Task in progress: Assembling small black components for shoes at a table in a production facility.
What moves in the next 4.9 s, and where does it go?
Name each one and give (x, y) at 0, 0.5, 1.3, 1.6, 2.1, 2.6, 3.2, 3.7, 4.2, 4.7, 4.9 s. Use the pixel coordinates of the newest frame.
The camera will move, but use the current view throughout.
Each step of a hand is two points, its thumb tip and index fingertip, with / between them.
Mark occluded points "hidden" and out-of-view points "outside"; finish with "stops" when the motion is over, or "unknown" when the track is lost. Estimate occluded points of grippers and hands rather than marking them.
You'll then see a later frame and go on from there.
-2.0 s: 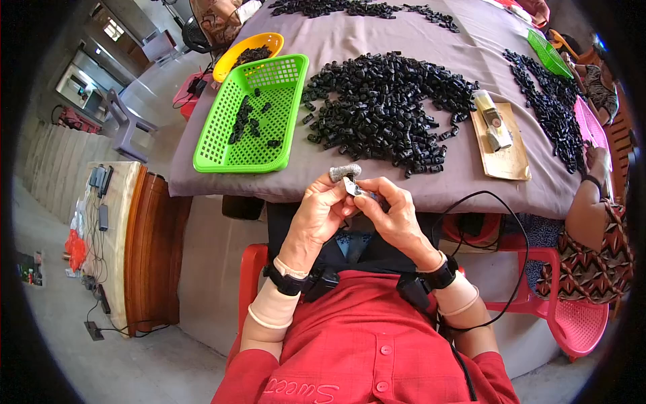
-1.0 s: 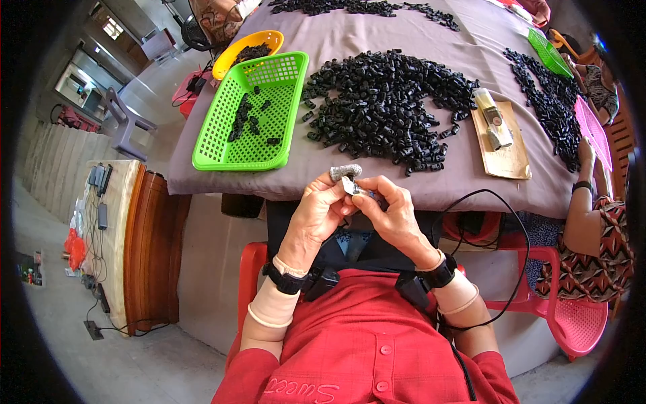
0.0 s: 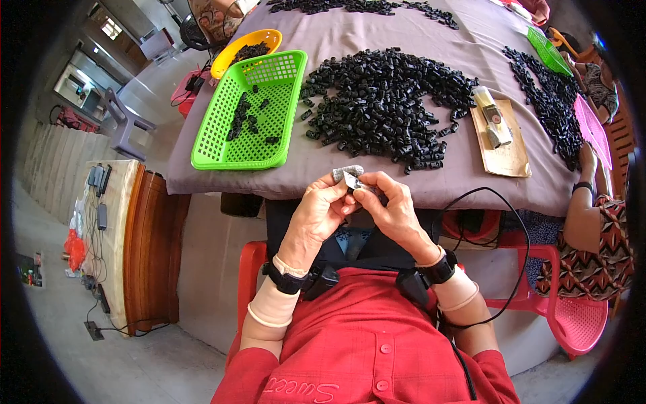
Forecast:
left hand: (343, 176)/(354, 169) (338, 178)/(351, 168) (343, 179)/(353, 169) (336, 178)/(349, 167) (339, 176)/(346, 165) (338, 177)/(346, 169) (339, 176)/(346, 168) (338, 175)/(346, 166) (333, 173)/(337, 165) (239, 112)/(234, 102) (330, 145)/(331, 135)
right hand: (357, 193)/(360, 183) (356, 198)/(356, 182) (357, 194)/(357, 184) (355, 199)/(353, 181) (352, 206)/(353, 174) (350, 207)/(352, 180) (350, 206)/(354, 184) (348, 208)/(353, 188) (353, 206)/(355, 189) (357, 201)/(362, 186) (363, 195)/(368, 181)

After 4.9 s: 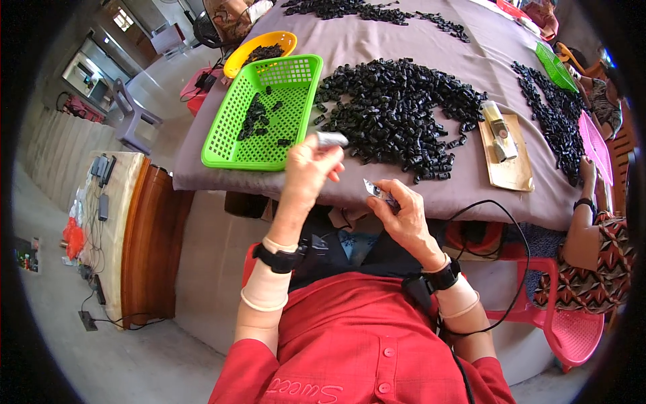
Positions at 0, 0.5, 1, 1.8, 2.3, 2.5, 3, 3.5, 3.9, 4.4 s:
small trimming knife: (378, 192) (380, 192) (376, 190) (381, 183) (388, 184) (391, 184) (392, 182) (388, 186) (390, 187) (378, 190)
small black plastic component: hidden hidden (357, 173) (363, 178) (379, 181) (378, 183) (371, 184) (375, 190) (375, 191) (364, 186)
left hand: (342, 150)/(343, 141) (371, 163)/(365, 152) (349, 174)/(353, 165) (363, 182)/(359, 172) (372, 179)/(376, 171) (371, 180)/(376, 170) (366, 180)/(372, 170) (370, 186)/(373, 175) (368, 184)/(375, 175) (356, 179)/(363, 170)
right hand: (371, 202)/(377, 188) (371, 198)/(377, 186) (370, 199)/(376, 187) (376, 191)/(381, 182) (378, 189)/(381, 180) (381, 189)/(381, 181) (382, 186)/(380, 180) (379, 192)/(380, 183) stops

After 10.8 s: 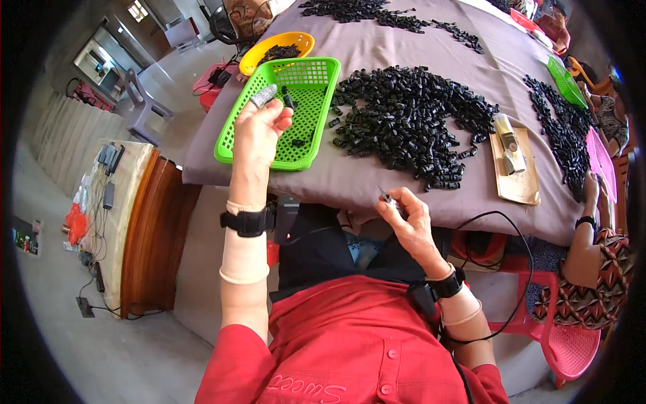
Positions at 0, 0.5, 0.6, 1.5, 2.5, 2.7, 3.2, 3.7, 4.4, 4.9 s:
small trimming knife: (390, 201) (392, 198) (393, 198) (405, 190) (402, 194) (403, 195) (403, 194) (383, 200) stops
small black plastic component: hidden hidden hidden (388, 191) (386, 193) (386, 194) (383, 196) (372, 187) stops
left hand: (282, 102)/(282, 91) (362, 151)/(361, 144) (364, 152)/(362, 146) (383, 190)/(387, 185) (378, 192)/(382, 186) (377, 192)/(382, 188) (374, 193)/(382, 183) (364, 186)/(371, 174) stops
right hand: (379, 203)/(385, 202) (381, 203)/(387, 199) (381, 203)/(387, 199) (393, 192)/(395, 188) (385, 202)/(391, 188) (384, 202)/(390, 190) (386, 198)/(387, 192) (380, 206)/(379, 192) stops

